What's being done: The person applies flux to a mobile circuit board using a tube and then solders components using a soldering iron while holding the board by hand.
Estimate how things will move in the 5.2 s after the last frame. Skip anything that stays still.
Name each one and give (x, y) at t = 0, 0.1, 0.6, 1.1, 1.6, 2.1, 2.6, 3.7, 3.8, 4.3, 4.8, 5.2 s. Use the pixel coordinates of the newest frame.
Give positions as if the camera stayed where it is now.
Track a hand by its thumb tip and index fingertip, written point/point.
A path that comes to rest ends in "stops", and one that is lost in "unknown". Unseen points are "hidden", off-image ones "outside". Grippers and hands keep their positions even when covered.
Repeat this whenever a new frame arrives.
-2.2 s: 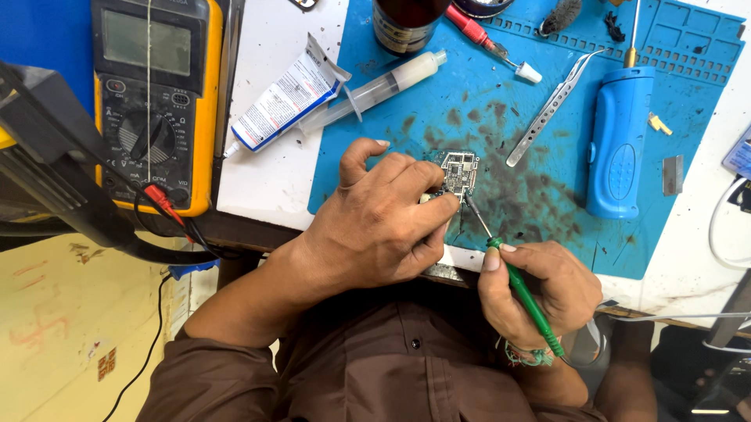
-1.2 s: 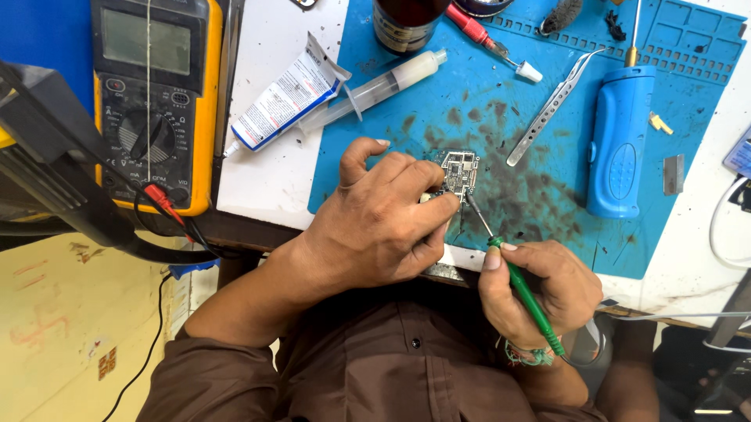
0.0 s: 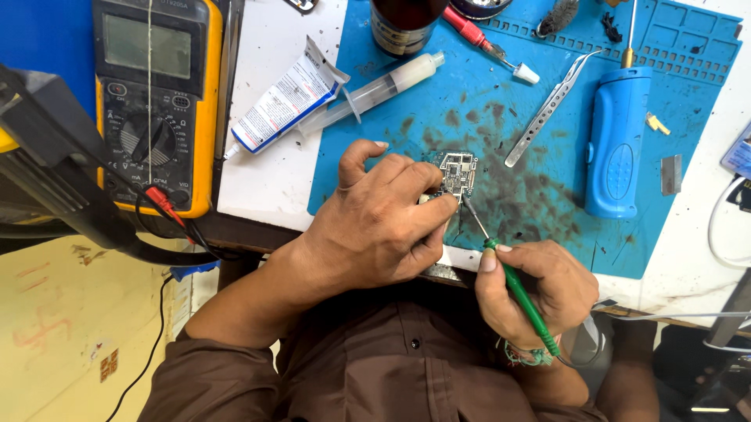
green soldering iron: (510, 277) (511, 276) (515, 282) (514, 277) (514, 278) (520, 280) (526, 271) (508, 281) stops
left hand: (444, 222)/(448, 204) (444, 222)/(448, 205) (443, 223)/(449, 203) (444, 223)/(449, 203) (443, 223)/(447, 205) (450, 226)/(431, 172) (444, 227)/(438, 153) (435, 226)/(431, 210) stops
right hand: (490, 248)/(506, 248) (491, 247)/(506, 248) (493, 253)/(511, 252) (492, 251)/(510, 249) (493, 252)/(509, 250) (500, 253)/(518, 251) (507, 251)/(528, 246) (491, 252)/(506, 256) stops

